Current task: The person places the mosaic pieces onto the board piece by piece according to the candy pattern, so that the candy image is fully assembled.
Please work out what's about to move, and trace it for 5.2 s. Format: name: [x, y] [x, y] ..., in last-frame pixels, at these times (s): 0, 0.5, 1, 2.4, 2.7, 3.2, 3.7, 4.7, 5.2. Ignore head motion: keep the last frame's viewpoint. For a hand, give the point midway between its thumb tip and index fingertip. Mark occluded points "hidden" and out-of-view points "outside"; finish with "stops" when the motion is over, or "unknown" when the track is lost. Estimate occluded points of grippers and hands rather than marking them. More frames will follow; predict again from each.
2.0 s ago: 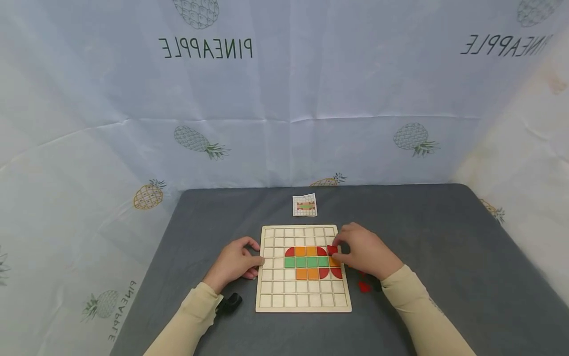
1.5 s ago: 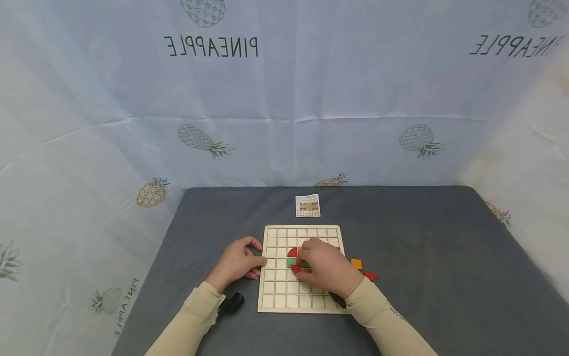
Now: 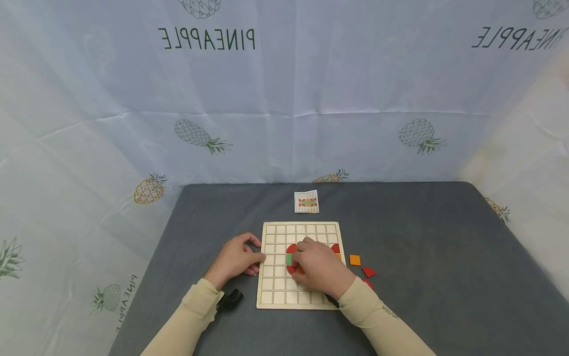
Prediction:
red quarter-circle tile: [369, 272] [370, 272] [370, 272] [329, 243] [295, 241] [282, 247] stops
right hand: [294, 275] [341, 258] [372, 276] [328, 250] [292, 249] [278, 252] [279, 253] [350, 256] [361, 267]

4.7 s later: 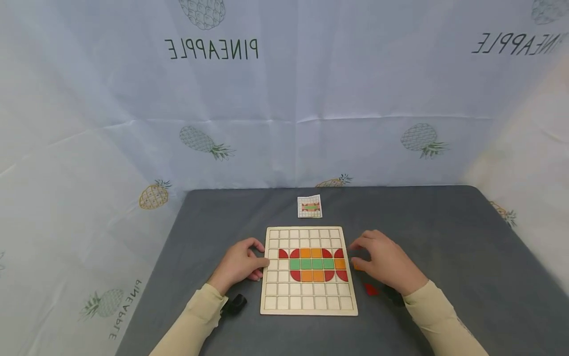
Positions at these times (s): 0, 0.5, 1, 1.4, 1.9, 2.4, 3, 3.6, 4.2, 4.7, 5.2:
orange square tile: [357, 266] [359, 264] [359, 264] [350, 258] [298, 254] [283, 263] stops
red quarter-circle tile: [371, 290] [371, 290] [371, 290] [371, 290] [371, 290] [371, 290] [371, 290] [371, 290] [371, 291] [374, 289] [362, 279]
right hand: [353, 260] [364, 271] [363, 272] [355, 265] [301, 261] [285, 268] [284, 269] [330, 270] [372, 292] [376, 297] [362, 287]

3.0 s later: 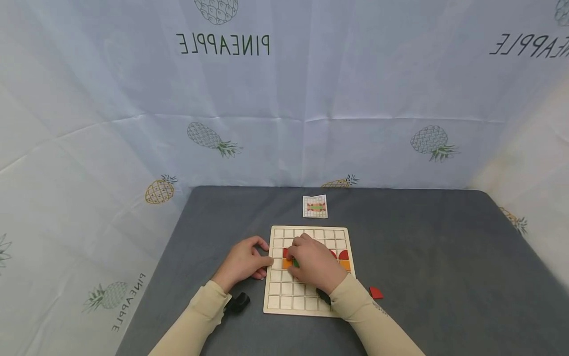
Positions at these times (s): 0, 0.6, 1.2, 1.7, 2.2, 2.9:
red quarter-circle tile: [376, 294] [377, 294] [377, 294] [379, 292] [368, 281] [300, 267]
right hand: [289, 269] [336, 272] [378, 295] [382, 300] [368, 290] [298, 272]

